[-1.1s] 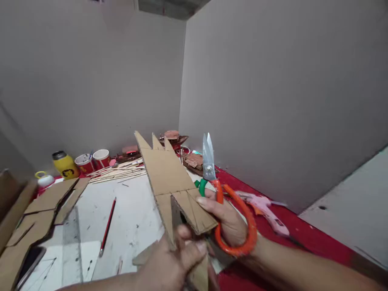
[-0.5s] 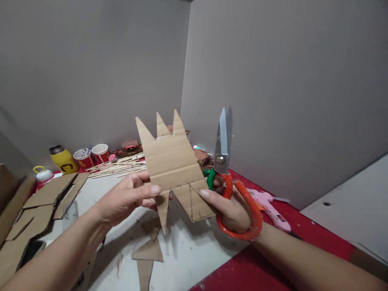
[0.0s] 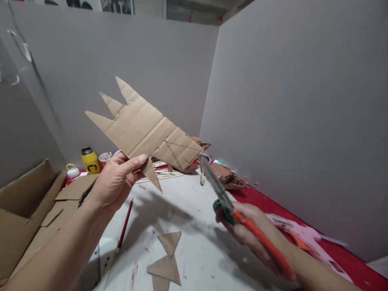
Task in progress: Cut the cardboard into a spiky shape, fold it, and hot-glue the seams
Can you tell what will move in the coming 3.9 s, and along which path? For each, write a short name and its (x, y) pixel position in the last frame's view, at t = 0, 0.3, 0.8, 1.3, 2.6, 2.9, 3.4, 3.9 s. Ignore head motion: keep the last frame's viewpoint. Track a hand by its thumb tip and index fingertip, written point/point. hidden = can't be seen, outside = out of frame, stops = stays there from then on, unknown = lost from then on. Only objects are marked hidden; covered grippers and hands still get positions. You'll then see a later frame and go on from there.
spiky cardboard cutout: (142, 133) (142, 132) (149, 139) (149, 139) (148, 137) (147, 135) (143, 139) (144, 139)
orange and green scissors: (229, 207) (207, 216) (202, 210) stops
left hand: (149, 154)/(146, 156) (150, 156)/(147, 154) (154, 161)/(156, 157) (155, 163)/(157, 159) (157, 161)/(157, 163) (156, 161)/(156, 159) (156, 161)/(158, 152) (157, 163)/(153, 165)
right hand: (226, 224)/(223, 228) (207, 240)/(221, 234) (197, 231)/(213, 228) (197, 228)/(212, 232) (198, 228)/(217, 232) (197, 226)/(217, 230) (195, 228)/(216, 226) (195, 224)/(218, 227)

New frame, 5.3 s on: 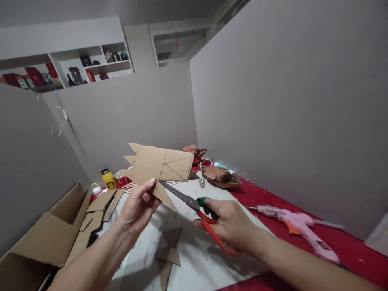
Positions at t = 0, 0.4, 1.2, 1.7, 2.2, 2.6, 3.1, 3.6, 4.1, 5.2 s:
spiky cardboard cutout: (153, 165) (133, 174) (124, 221) (125, 219) (130, 225) (134, 226) (134, 227) (131, 226) (127, 224) (133, 227)
orange and green scissors: (196, 208) (194, 217) (193, 253) (198, 255) (202, 264) (202, 265) (203, 264) (200, 264) (203, 262) (200, 264)
left hand: (158, 181)/(150, 183) (140, 192)/(132, 194) (134, 236)/(131, 244) (135, 230)/(136, 229) (139, 240)/(144, 233) (141, 244)/(148, 236) (141, 242)/(147, 237) (139, 241)/(145, 240) (136, 236)/(141, 238) (140, 241)/(146, 231)
right hand: (194, 217)/(208, 219) (193, 233)/(203, 224) (198, 275)/(210, 268) (200, 275)/(220, 274) outside/(221, 290) outside/(222, 290) outside/(229, 283) outside/(225, 288) (208, 282)/(216, 277) outside/(226, 290)

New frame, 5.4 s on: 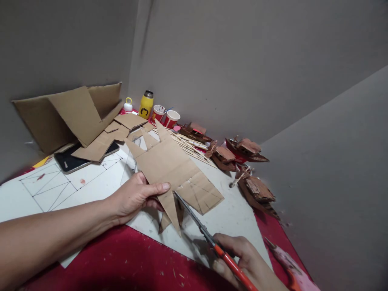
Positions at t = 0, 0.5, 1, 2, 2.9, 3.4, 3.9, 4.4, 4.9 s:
spiky cardboard cutout: (168, 167) (168, 164) (167, 167) (171, 173) (166, 161) (169, 162) (168, 161) (181, 176) (187, 155)
orange and green scissors: (211, 240) (209, 237) (211, 238) (211, 242) (199, 230) (198, 233) (199, 232) (210, 232) (213, 212)
left hand: (175, 187)/(176, 181) (172, 185)/(174, 180) (171, 186)/(174, 181) (169, 190)/(175, 180) (170, 182)/(170, 183) (169, 184)/(165, 180) (166, 182)/(165, 179) (171, 196)/(167, 190) (172, 181)/(158, 192)
right hand: (207, 264)/(226, 269) (206, 260)/(216, 266) (206, 261)/(223, 268) (204, 258)/(223, 263) (192, 249)/(206, 247) (194, 252)/(206, 253) (199, 246)/(210, 252) (216, 246)/(225, 247) (207, 226)/(221, 235)

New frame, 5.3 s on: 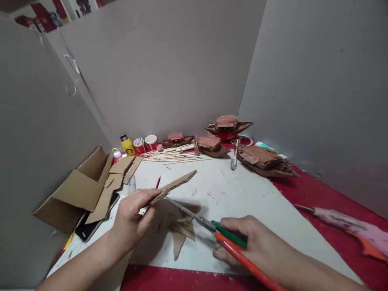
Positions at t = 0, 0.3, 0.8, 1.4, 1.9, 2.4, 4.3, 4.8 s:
spiky cardboard cutout: (167, 189) (164, 193) (163, 197) (117, 242) (88, 278) outside (89, 172) (113, 173)
orange and green scissors: (212, 229) (215, 230) (223, 226) (237, 223) (215, 232) (220, 262) hidden (187, 228)
left hand: (153, 203)/(163, 196) (155, 206)/(166, 202) (155, 205)/(156, 218) (127, 211)/(138, 207) (106, 242)/(127, 232) (90, 266)/(113, 256) (98, 198)/(107, 190) (114, 198)/(126, 200)
right hand: (213, 250)/(235, 250) (216, 251)/(236, 249) (224, 246)/(240, 241) (240, 254)/(257, 230) (229, 245)/(269, 246) outside unknown

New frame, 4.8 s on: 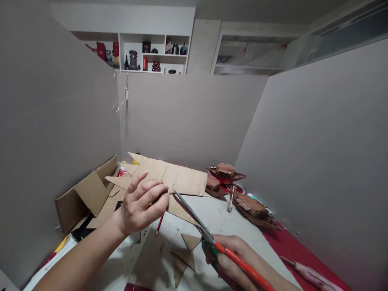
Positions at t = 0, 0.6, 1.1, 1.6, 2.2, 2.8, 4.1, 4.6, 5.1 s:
spiky cardboard cutout: (164, 178) (176, 198) (182, 228) (182, 228) (182, 228) (198, 201) (173, 173) (164, 170) (165, 171)
orange and green scissors: (209, 238) (210, 220) (226, 214) (222, 214) (197, 217) (253, 198) (262, 238) (210, 249) (212, 246)
left hand: (160, 197)/(170, 201) (174, 215)/(185, 215) (170, 194)/(168, 187) (165, 200)/(161, 197) (162, 207)/(160, 202) (152, 169)/(154, 170) (178, 188)/(177, 197) (167, 182)/(167, 185) (169, 183)/(152, 208)
right hand: (213, 254)/(221, 271) (208, 226)/(212, 243) (225, 219)/(219, 235) (213, 219)/(223, 229) (197, 235)/(202, 230) (237, 211)/(241, 209) (230, 234)/(234, 232) (204, 270)/(219, 265) (210, 269)/(213, 257)

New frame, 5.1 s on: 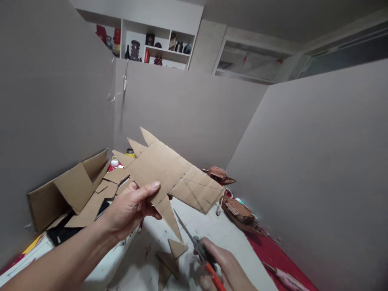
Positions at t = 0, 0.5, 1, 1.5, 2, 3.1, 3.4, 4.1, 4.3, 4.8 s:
spiky cardboard cutout: (161, 171) (166, 178) (165, 179) (165, 179) (165, 179) (163, 180) (163, 178) (167, 180) (167, 179) (165, 177)
left hand: (163, 184)/(142, 212) (170, 192)/(175, 197) (173, 197)/(178, 197) (172, 197)/(176, 196) (172, 197)/(176, 195) (170, 197)/(174, 191) (169, 198)/(173, 194) (169, 199)/(169, 204) (170, 198)/(171, 202) (170, 196)/(166, 203)
right hand: (198, 280)/(202, 265) (199, 274)/(203, 270) (201, 268)/(209, 276) (201, 268)/(215, 279) (202, 271)/(208, 278) (200, 269)/(206, 278) unknown

